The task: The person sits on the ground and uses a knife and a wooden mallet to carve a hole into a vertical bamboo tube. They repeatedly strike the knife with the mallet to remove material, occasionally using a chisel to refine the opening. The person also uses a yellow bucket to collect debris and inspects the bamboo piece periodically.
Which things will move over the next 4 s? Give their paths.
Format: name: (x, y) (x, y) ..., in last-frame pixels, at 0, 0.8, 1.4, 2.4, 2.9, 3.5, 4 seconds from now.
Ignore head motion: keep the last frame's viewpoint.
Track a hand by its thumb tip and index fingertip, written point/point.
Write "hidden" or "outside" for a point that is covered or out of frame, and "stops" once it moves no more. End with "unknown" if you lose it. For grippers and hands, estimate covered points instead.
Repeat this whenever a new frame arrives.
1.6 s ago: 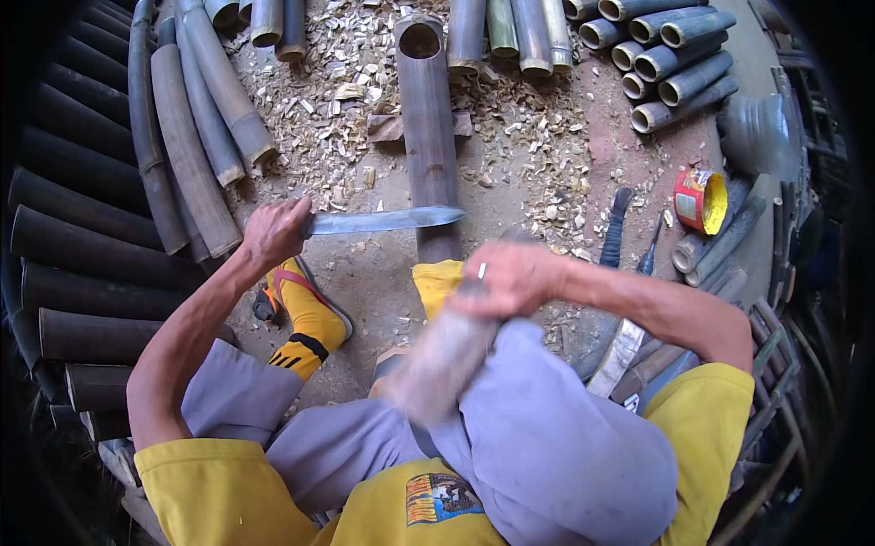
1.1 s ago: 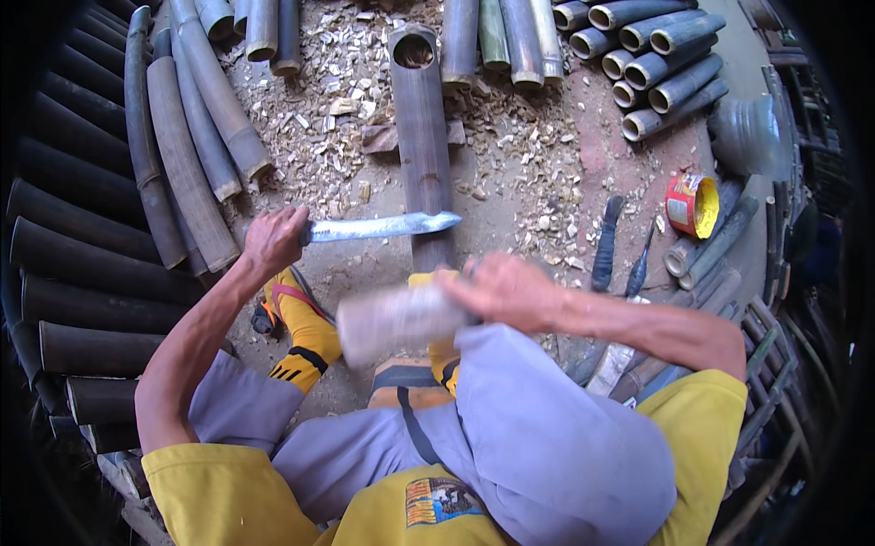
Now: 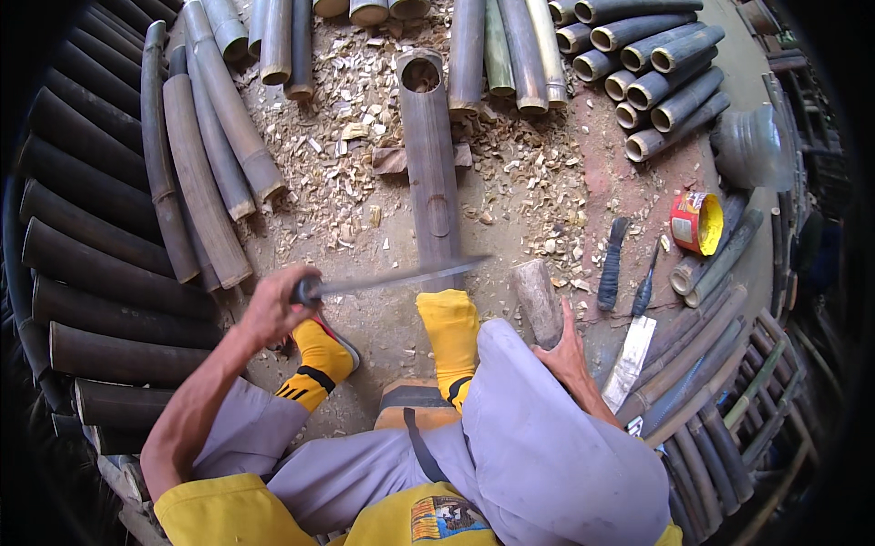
long knife: (369, 283) (352, 206) (363, 202) (361, 214) (359, 226) (630, 205) (705, 253)
wooden mallet: (541, 308) (552, 195) (516, 93) (491, 115) (528, 260) (517, 282) (505, 304)
left hand: (316, 304)/(312, 280) (294, 227)/(289, 216) (305, 224)/(301, 211) (303, 236)/(303, 220) (307, 259)/(302, 245) (589, 270)/(559, 248) (490, 278)/(488, 254)
right hand: (536, 345)/(567, 298) (527, 259)/(596, 167) (458, 180)/(484, 81) (469, 196)/(505, 93) (520, 311)/(559, 263) (481, 306)/(510, 255) (697, 281)/(699, 285)

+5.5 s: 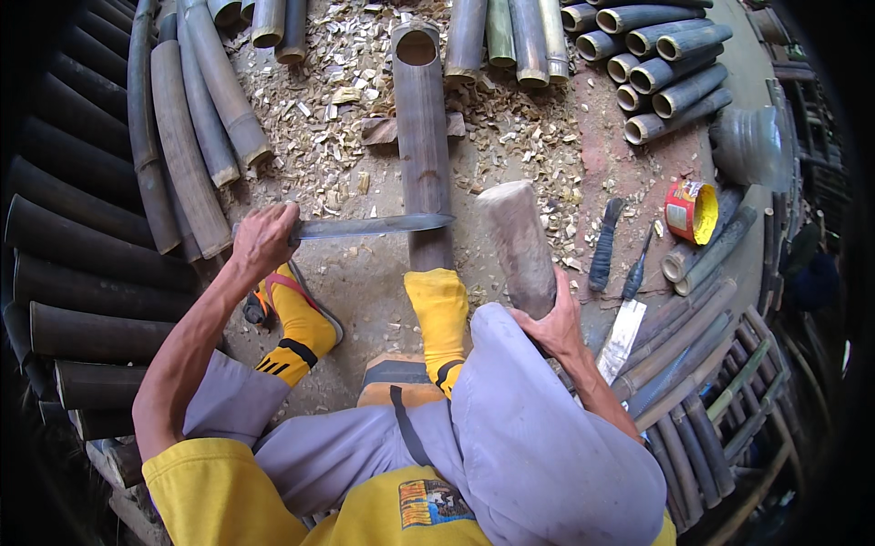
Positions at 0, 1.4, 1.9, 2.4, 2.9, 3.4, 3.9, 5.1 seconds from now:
long knife: (349, 227) (349, 208) (370, 271) (401, 153) (348, 134) (336, 136) (287, 156) (176, 189)
wooden mallet: (524, 257) (444, 238) (529, 282) (518, 268) stops
yellow and red bucket: (692, 212) (692, 212) (692, 212) (692, 212) (692, 212) (692, 212) (689, 214) (584, 85)
long purple-grey bamboo tube: (466, 33) (466, 33) (466, 33) (466, 33) outside outside stops
left hand: (292, 236)/(288, 219) (297, 198)/(295, 191) (322, 313)/(312, 293) (379, 233)/(356, 215) (365, 210)/(342, 205) (355, 210)/(336, 202) (302, 221)/(283, 216) (200, 272)/(181, 271)
right hand: (511, 313)/(546, 263) (494, 252)/(492, 201) (516, 325)/(544, 301) (649, 253)/(655, 254) (479, 80)/(484, 82) (549, 74)/(552, 72) (700, 233)/(677, 235) (632, 138)/(620, 123)

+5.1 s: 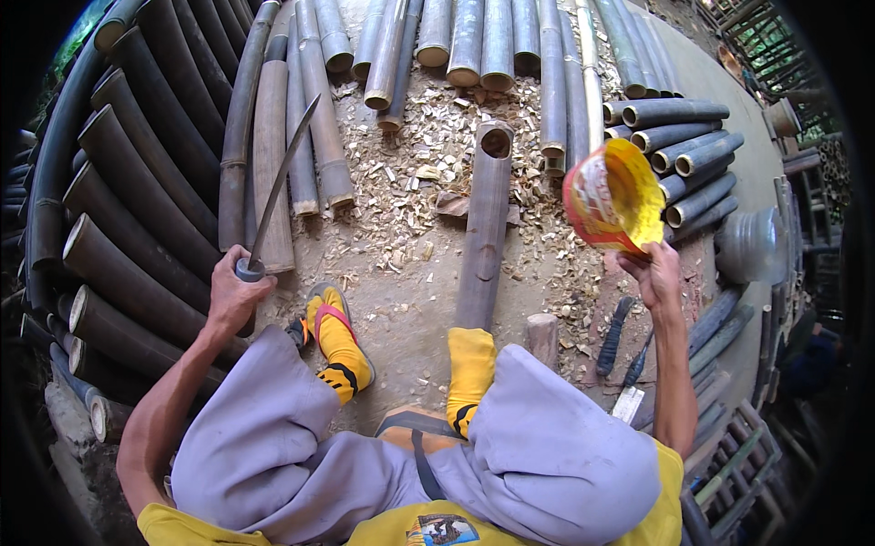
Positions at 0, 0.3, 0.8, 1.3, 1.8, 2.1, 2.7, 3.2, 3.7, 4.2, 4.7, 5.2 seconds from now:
long knife: (273, 198) (274, 228) (276, 245) (272, 257) (270, 265) (273, 262) (255, 267) (251, 271) (253, 270) (256, 257) (333, 190) (313, 172)
yellow and red bucket: (614, 198) (460, 163) (389, 161) stops
wide brown bamboo tube: (271, 164) (271, 164) (271, 164) (271, 164) (271, 164) (271, 164) (274, 156) (271, 114) (271, 123) (278, 80) stops
blue-grey bamboo tube: (299, 136) (299, 136) (299, 136) (299, 136) (296, 121) stops
grey-brown bamboo tube with a node: (321, 109) (321, 109) (321, 109) (321, 109) (317, 109) (318, 91) stops
left hand: (271, 279)/(252, 271) (284, 299)/(265, 294) (298, 296)/(282, 298) (313, 285)/(300, 286) (311, 291)/(297, 293) (312, 288)/(300, 291) (299, 288)/(285, 289) (295, 295)/(281, 295) (297, 295)/(283, 295) (300, 293)/(284, 293) (288, 229)/(278, 207) (268, 206)/(258, 188)
right hand: (645, 242)/(637, 230) (507, 196)/(499, 182) (423, 182)/(432, 170) (324, 224)/(342, 216) (311, 195)/(321, 183) (306, 199)/(328, 176) (274, 263)/(303, 243) (263, 189)/(286, 179) (275, 206)/(291, 180) (274, 186)/(276, 168) (544, 372)/(554, 356) (529, 383)/(568, 357)

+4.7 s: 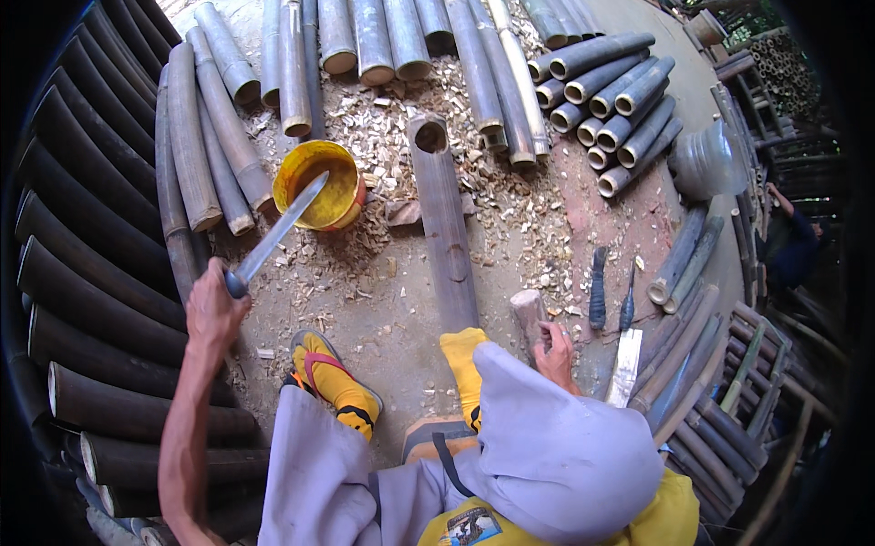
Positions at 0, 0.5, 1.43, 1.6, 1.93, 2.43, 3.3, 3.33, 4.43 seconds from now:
long knife: (271, 239) (245, 230) (367, 261) (369, 260) (371, 257) (364, 263) (367, 283) stops
wooden mallet: (535, 328) (532, 327) (547, 329) (540, 302) (498, 200) (460, 233) (529, 306) stops
slim pale grey bamboo tube: (293, 66) (293, 66) (293, 66) (293, 66) (293, 66) (293, 66) (290, 64) (290, 66) (311, 33)
slim dark bamboo tube: (313, 71) (313, 71) (313, 71) (313, 71) (313, 71) (313, 71) (311, 66) (310, 68) (331, 45)
left hand: (241, 296)/(223, 279) (213, 284)/(197, 268) (316, 280)/(308, 268) (317, 276)/(309, 265) (319, 277)/(313, 267) (325, 286)/(322, 273) (301, 137)/(298, 136) (301, 136)/(299, 135) (264, 158)/(268, 151)
right hand: (537, 343)/(541, 325) (524, 356)/(554, 320) (545, 343)/(551, 313) (536, 320)/(550, 270) (499, 259)/(520, 182) (479, 265)/(487, 189) (525, 348)/(549, 301) stops

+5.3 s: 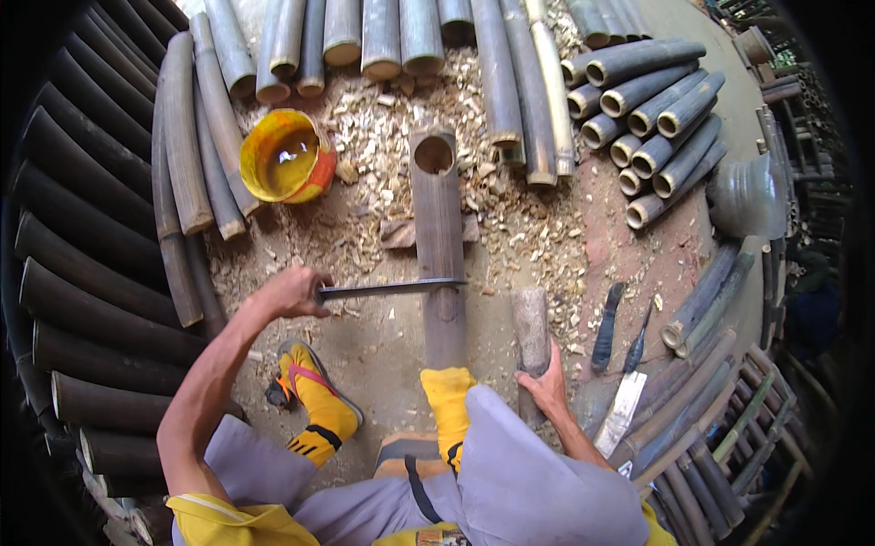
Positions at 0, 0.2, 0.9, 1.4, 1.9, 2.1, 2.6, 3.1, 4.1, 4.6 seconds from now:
long knife: (372, 289) (372, 287) (369, 274) (370, 284) (369, 294) (372, 299) (254, 238) (226, 291) (374, 306) (372, 323)
wooden mallet: (533, 348) (536, 336) (471, 301) (462, 303) (513, 287) (510, 291) (518, 324) (518, 324) (517, 290) (527, 308)
left hand: (328, 317)/(327, 290) (328, 316)/(326, 294) (312, 296)/(309, 283) (314, 301)/(314, 289) (320, 327)/(315, 313) (327, 328)/(320, 316) (294, 275)/(286, 281) (285, 304)/(282, 310) (325, 326)/(319, 312) (320, 331)/(318, 315)
right hand: (519, 376)/(550, 336) (525, 362)/(553, 313) (478, 312)/(491, 235) (469, 328)/(479, 257) (503, 322)/(539, 276) (504, 325)/(540, 282) (305, 168)/(299, 155) (256, 177)/(267, 184) (518, 313)/(513, 303) (510, 346)/(537, 312)

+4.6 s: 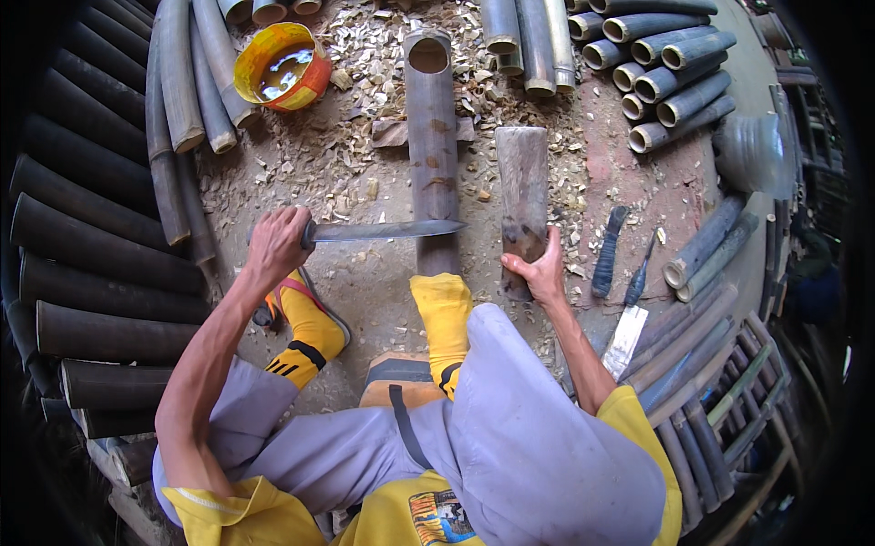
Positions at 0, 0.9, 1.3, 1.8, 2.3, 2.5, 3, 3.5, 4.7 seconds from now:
long knife: (360, 231) (349, 214) (349, 206) (302, 128) (219, 104) (218, 111) (315, 150) (350, 174) (355, 181)
wooden mallet: (522, 212) (448, 234) (451, 225) (533, 234) (526, 264) (529, 269) (529, 241) (519, 255) (520, 215)
left hand: (305, 240)/(302, 222) (300, 209)/(304, 199) (303, 203)/(307, 193) (296, 200)/(288, 187) (189, 152)/(182, 145) (184, 145)/(178, 134) (257, 202)/(253, 180) (294, 208)/(287, 192) (296, 199)/(294, 185)
right hand: (504, 254)/(533, 223) (493, 245)/(470, 223) (504, 243)/(483, 209) (529, 276)/(557, 248) (518, 297)/(550, 263) (522, 294)/(542, 267) (539, 271)/(514, 246) (536, 254)/(502, 259) (501, 257)/(554, 186)

